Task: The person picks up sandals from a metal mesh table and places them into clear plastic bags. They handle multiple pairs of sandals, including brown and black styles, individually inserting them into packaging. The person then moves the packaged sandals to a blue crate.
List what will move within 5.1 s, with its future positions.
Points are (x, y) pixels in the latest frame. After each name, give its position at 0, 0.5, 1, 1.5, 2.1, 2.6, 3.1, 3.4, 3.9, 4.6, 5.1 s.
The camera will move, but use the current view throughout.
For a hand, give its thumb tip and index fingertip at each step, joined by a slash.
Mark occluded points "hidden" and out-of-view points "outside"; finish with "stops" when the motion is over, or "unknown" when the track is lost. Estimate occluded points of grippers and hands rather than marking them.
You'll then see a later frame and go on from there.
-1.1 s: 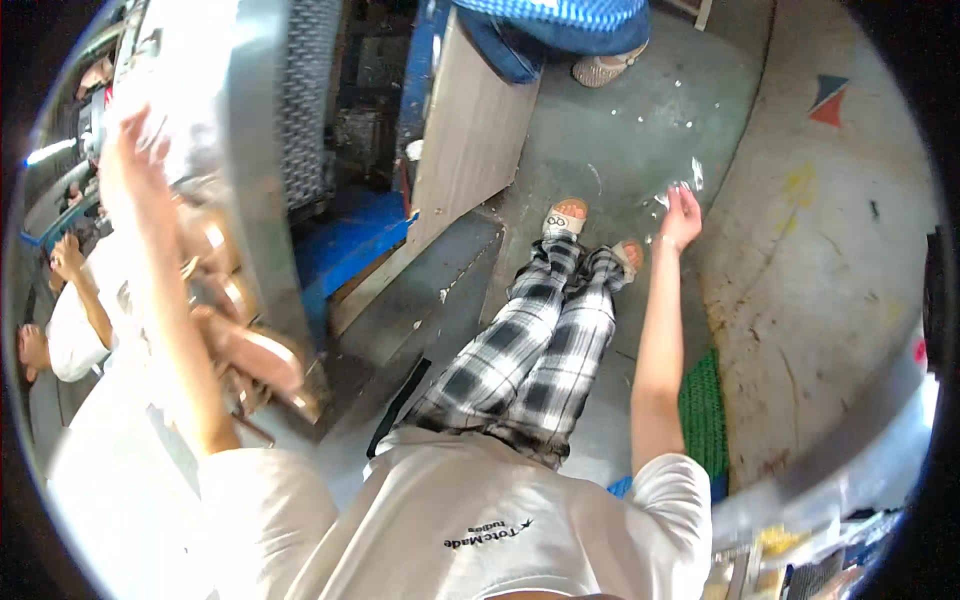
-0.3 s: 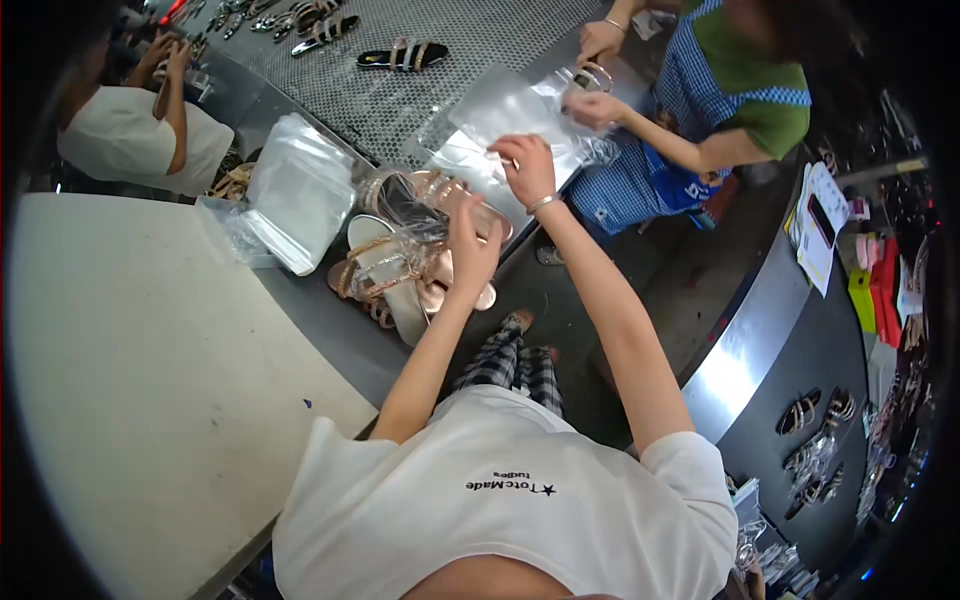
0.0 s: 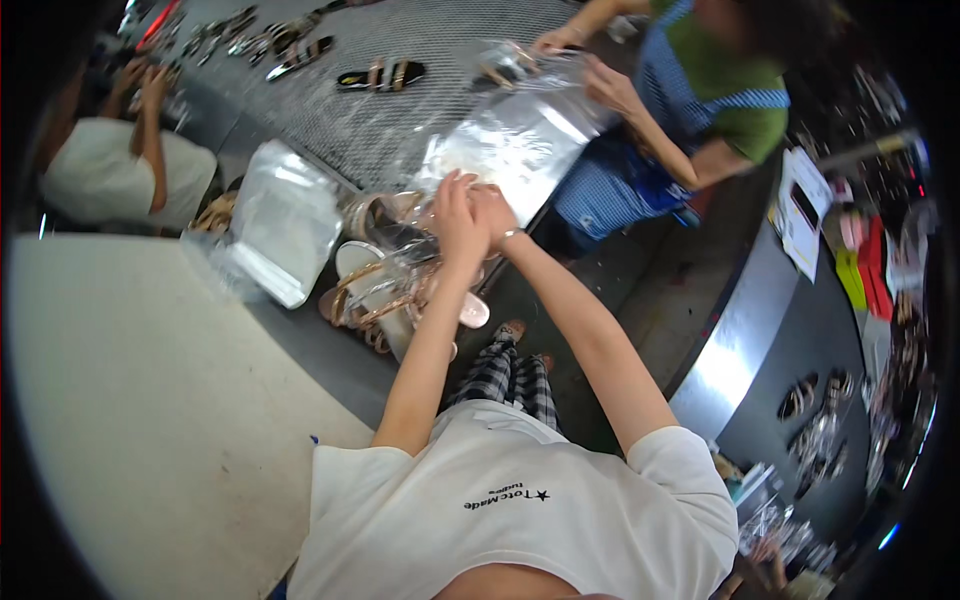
left hand: (475, 202)/(468, 183) (493, 220)/(486, 199) (589, 483)/(591, 479) (635, 589)/(635, 588) (664, 598)/(663, 596) (754, 584)/(755, 583) (751, 579)/(753, 576) (767, 569)/(772, 565) (785, 543)/(796, 532) (791, 543)/(800, 534) (814, 545)/(818, 540)
right hand: (461, 223)/(457, 211) (553, 446)/(556, 433) (506, 548)/(509, 545) outside outside outside outside outside (784, 577)/(785, 576) (806, 561)/(807, 561) (821, 545)/(819, 547)

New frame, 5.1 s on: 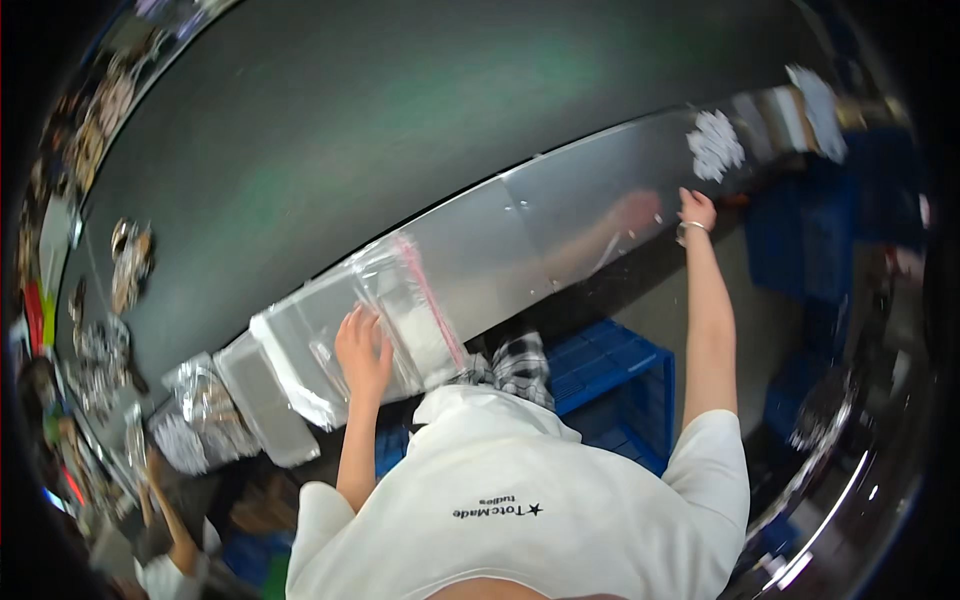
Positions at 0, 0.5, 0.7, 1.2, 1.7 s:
tan sandal in clear plastic wrap: (132, 265) (132, 265) (132, 265) (149, 247) (173, 224)
small white packet: hidden hidden (703, 183) (645, 140) (485, 124)
left hand: (379, 344)/(370, 324) (337, 313)/(324, 306) (228, 285)/(219, 288) (168, 230)/(134, 246) (225, 213)/(198, 205)
right hand: (676, 187)/(686, 190) (697, 171)/(699, 176) (704, 173)/(707, 178) (642, 134)/(649, 140) (487, 121)/(490, 121)

